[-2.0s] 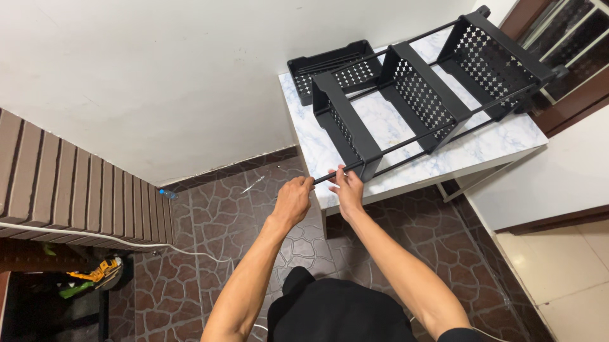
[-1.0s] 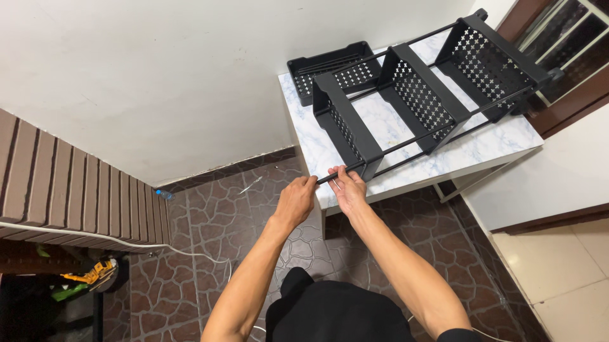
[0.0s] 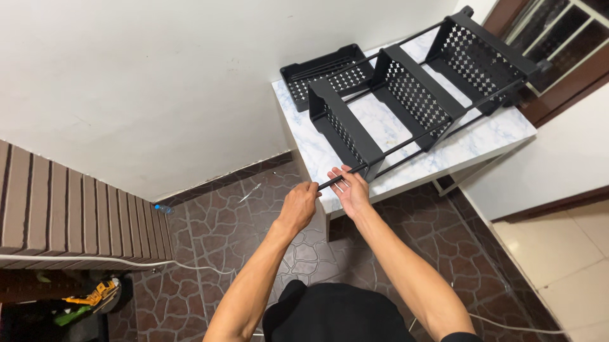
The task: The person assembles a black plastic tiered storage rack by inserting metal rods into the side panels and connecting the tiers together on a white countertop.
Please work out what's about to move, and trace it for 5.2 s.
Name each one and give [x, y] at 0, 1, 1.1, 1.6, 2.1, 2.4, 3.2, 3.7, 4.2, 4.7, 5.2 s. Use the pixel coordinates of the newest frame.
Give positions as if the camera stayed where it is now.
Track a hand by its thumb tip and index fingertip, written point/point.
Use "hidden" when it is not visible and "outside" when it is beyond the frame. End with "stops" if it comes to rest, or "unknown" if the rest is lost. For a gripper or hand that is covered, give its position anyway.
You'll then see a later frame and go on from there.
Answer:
black metal rod: [327, 183] [321, 189] [319, 193] [298, 178] [269, 126] [259, 87] [308, 95] [304, 84] [305, 67] [307, 80] [321, 41]
left hand: [319, 194]/[314, 192] [295, 196]/[291, 198] [290, 196]/[290, 198] [261, 188]/[263, 188] [225, 124]/[227, 119] [218, 51]/[219, 49] [302, 42]/[312, 40] [300, 30]/[309, 20] [284, 18]/[290, 13] [262, 63]/[268, 69] [265, 35]/[275, 36]
right hand: [345, 171]/[344, 169] [341, 169]/[334, 170] [338, 171]/[331, 171] [307, 160]/[307, 161] [287, 117]/[293, 112] [285, 103]/[285, 96] [286, 124]/[287, 122] [281, 108]/[281, 108] [306, 79]/[304, 76] [314, 46]/[320, 43] [285, 38]/[296, 33]

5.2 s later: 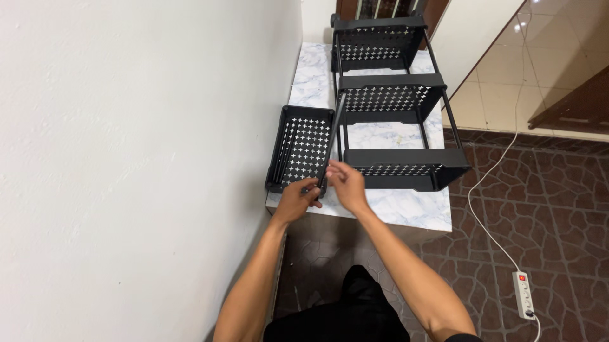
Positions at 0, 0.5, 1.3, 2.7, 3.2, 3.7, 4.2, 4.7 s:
black metal rod: [332, 144] [312, 152] [302, 157] [290, 161] stops
left hand: [318, 190]/[322, 182] [308, 184]/[307, 177] [301, 179]/[298, 178] [318, 188]/[316, 187] [363, 181]/[361, 172] [403, 168]/[389, 156] [402, 155]/[387, 153] [400, 142]/[382, 147]
right hand: [329, 174]/[329, 160] [313, 177]/[308, 173] [306, 165]/[301, 174] [342, 203]/[341, 206] [408, 192]/[406, 189] [452, 173]/[454, 156] [459, 156]/[457, 147] [447, 144]/[446, 142]

